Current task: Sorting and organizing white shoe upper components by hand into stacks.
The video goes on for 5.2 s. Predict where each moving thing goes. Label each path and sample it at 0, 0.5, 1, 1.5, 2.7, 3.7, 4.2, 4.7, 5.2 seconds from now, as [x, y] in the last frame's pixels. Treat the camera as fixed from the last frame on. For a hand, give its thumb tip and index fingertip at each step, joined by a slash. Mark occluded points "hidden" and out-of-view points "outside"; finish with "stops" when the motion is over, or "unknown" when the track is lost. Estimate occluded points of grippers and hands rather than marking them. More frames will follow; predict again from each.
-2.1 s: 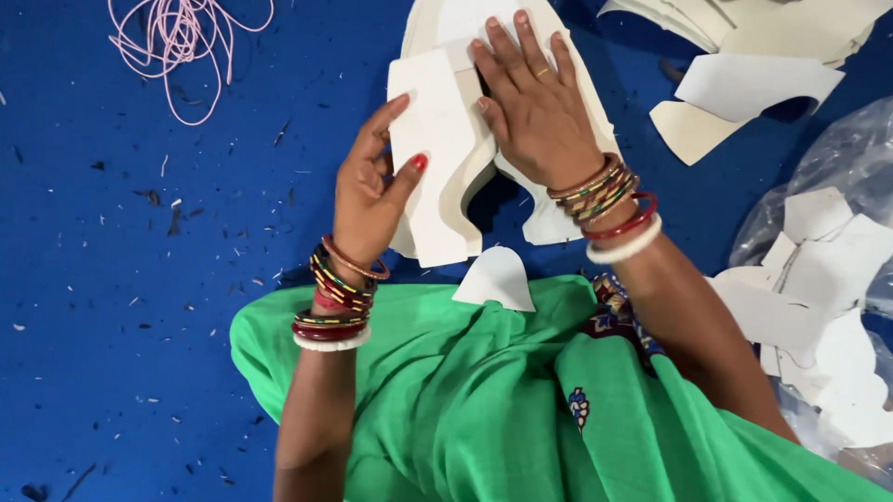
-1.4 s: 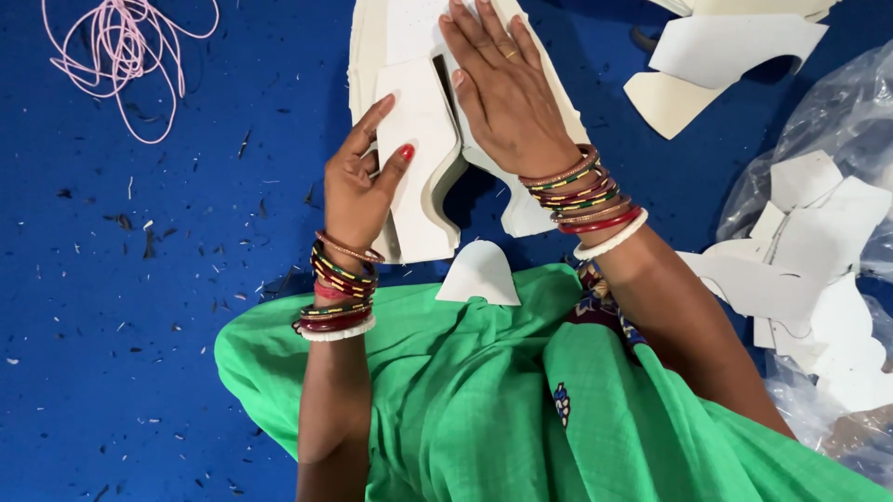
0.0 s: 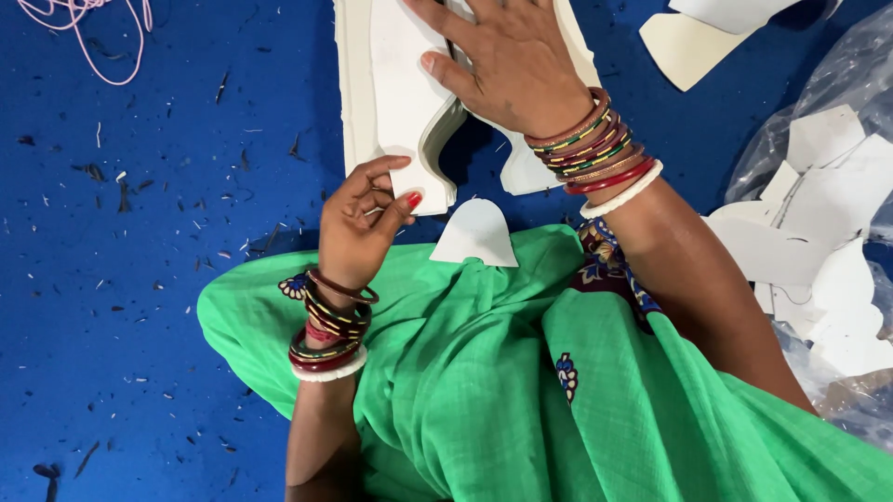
white side panel piece: [409, 98] [405, 92] [437, 86] [469, 81] [469, 81] hidden hidden hidden hidden
clear plastic bag of white pieces: [844, 77] [844, 77] [844, 77] [844, 77] [844, 77] [844, 77] outside outside outside
left hand: [417, 200]/[407, 161] [421, 136]/[371, 75] [473, 83]/outside [313, 116]/[306, 16] [423, 66]/outside [452, 163]/[356, 52] [408, 137]/[329, 49] [634, 146]/[652, 93] outside
right hand: [433, 58]/outside [436, 54]/outside outside outside unknown

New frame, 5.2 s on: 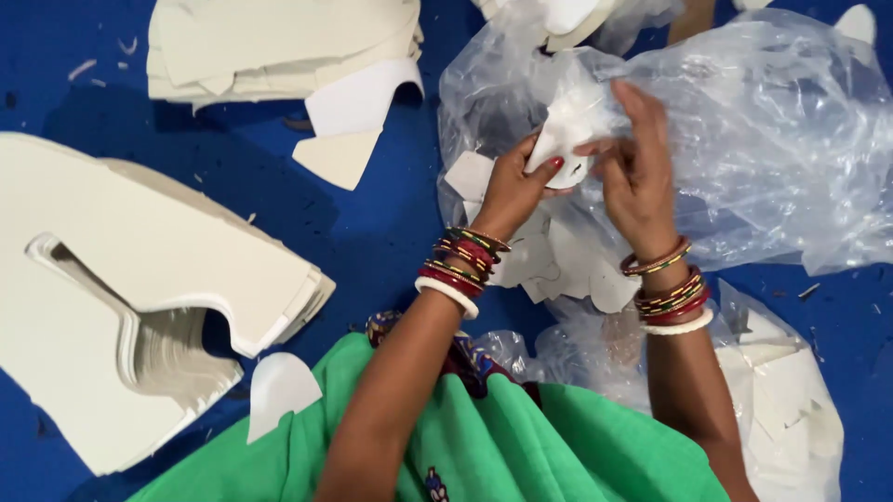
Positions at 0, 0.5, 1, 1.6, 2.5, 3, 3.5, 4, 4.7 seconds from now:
clear plastic bag of white pieces: [684, 153] [655, 128] [657, 143] [501, 129] stops
white rounded toe cap piece: [569, 139] [572, 145] [464, 163] [22, 238] outside outside outside outside outside
left hand: [559, 159]/[560, 130] [562, 177]/[557, 144] [459, 190]/[439, 146] outside outside outside outside outside outside
right hand: [611, 145]/[605, 89] [669, 62]/[680, 60] [797, 29]/[810, 41] [58, 242]/[43, 219] [26, 197]/[16, 166] [29, 200]/[15, 168] [26, 208]/[14, 172] [25, 215]/outside [40, 208]/outside

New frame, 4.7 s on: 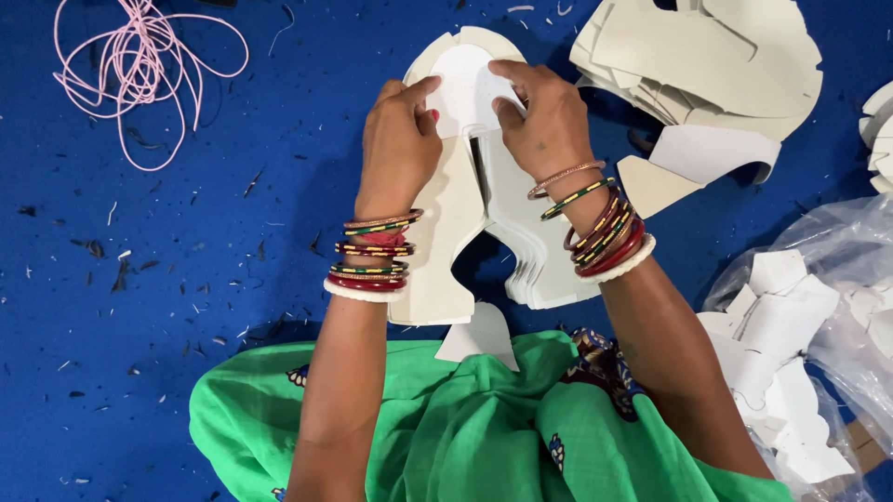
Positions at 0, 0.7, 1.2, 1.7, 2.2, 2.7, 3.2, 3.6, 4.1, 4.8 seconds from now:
white rounded toe cap piece: [466, 86] [470, 92] [461, 81] [487, 106] stops
white side panel piece: [786, 395] [786, 395] [786, 395] [786, 395] [753, 381] [756, 262] [588, 267] [537, 212] [538, 204] [539, 204]
left hand: [420, 118]/[436, 80] [439, 125]/[443, 85] [438, 114]/[428, 60] [360, 128]/[376, 125] [463, 232]/[439, 161] [548, 271]/[551, 217] [521, 254]/[481, 170] [476, 185]/[491, 140] [475, 191]/[498, 143] [510, 201]/[503, 149]
right hand: [498, 105]/[495, 66] [496, 115]/[491, 85] [461, 120]/[482, 60] [710, 329]/[719, 305] [741, 385]/[748, 376] [745, 331]/[791, 268] [605, 258]/[602, 237] [557, 201]/[562, 181] stops

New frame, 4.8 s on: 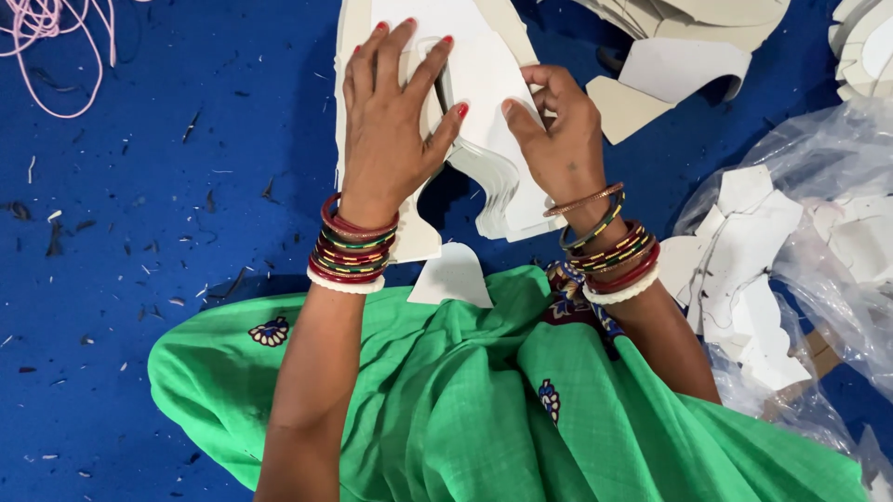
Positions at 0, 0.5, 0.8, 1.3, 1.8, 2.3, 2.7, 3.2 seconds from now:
white side panel piece: [491, 105] [504, 106] [504, 102] [518, 116] [518, 119] [508, 112] [510, 75] [666, 169]
left hand: [461, 107]/[447, 41] [470, 115]/[455, 45] [470, 120]/[456, 46] [469, 122]/[455, 53] [467, 121]/[456, 48] [445, 105]/[454, 44] [433, 94]/[452, 33] [452, 95]/[462, 53]
right hand: [508, 104]/[520, 76] [511, 100]/[526, 71] [508, 105]/[532, 68] [541, 201]/[563, 140] [530, 200]/[555, 164] [483, 220]/[517, 142] [464, 159]/[495, 72] [523, 99]/[506, 47]

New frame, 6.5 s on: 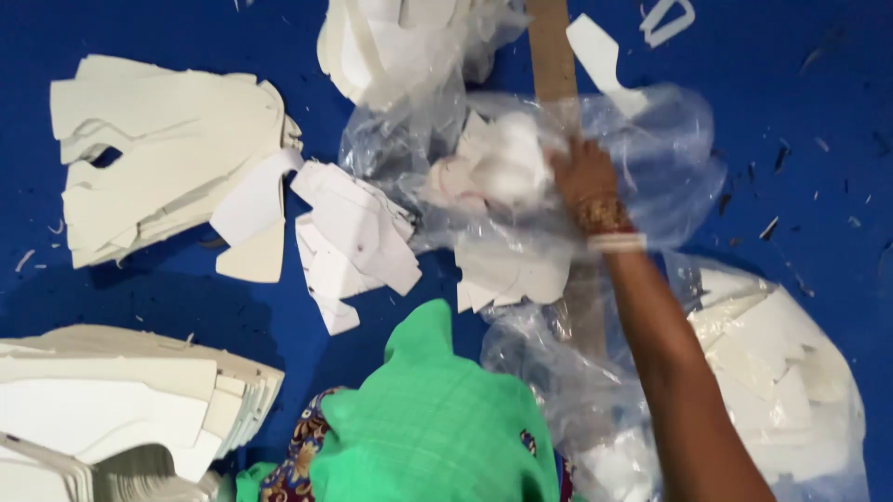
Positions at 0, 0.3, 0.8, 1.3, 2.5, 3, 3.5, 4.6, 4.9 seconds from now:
clear plastic bag of white pieces: [558, 167] [568, 177] [582, 123] stops
white side panel piece: hidden hidden hidden hidden [152, 360] [188, 344] [188, 344] hidden hidden
white side panel piece: hidden hidden hidden hidden hidden [410, 112] [212, 285] [345, 319] [339, 311]
white side panel piece: hidden hidden hidden hidden hidden hidden [271, 176] [361, 208] [255, 108]
loose bunch of white panel pieces: [356, 230] [356, 230] [374, 169] [390, 152] [396, 187] stops
left hand: [49, 496]/[66, 445] outside/[84, 465] outside outside outside/[88, 443] [133, 477]/[123, 422] [140, 478]/[84, 425] [340, 355]/[306, 324] [355, 365]/[316, 328]
right hand: [549, 157]/[573, 133] [558, 186]/[585, 147] [349, 149]/[351, 105] [378, 153]/[370, 65] [257, 270]/[267, 241] [410, 129]/[421, 84] [234, 208]/[188, 203] [302, 227]/[287, 219] [231, 159]/[205, 149]

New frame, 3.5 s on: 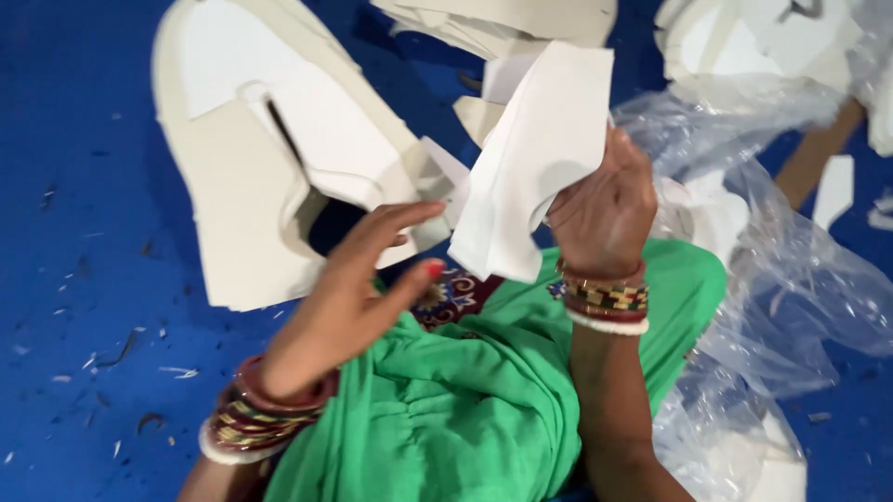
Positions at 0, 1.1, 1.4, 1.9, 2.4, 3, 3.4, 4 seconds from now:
white side panel piece: [523, 167] [513, 256] [498, 245] [195, 225] [188, 233] [203, 213] stops
white side panel piece: [565, 119] [592, 189] [635, 77] [535, 156] stops
left hand: [429, 270]/[431, 201] [477, 278]/[473, 237] [471, 293]/[460, 243] [219, 272]/[192, 229] [181, 245]/[106, 198] [205, 228]/[136, 180] [200, 230]/[132, 181] [214, 229]/[143, 180]
right hand: [629, 138]/[582, 105] [608, 179]/[605, 166] [652, 107]/[652, 88] [266, 331]/[216, 286] [231, 136]/[197, 80] [237, 143]/[201, 81] [259, 144]/[197, 93] [240, 173]/[173, 123]

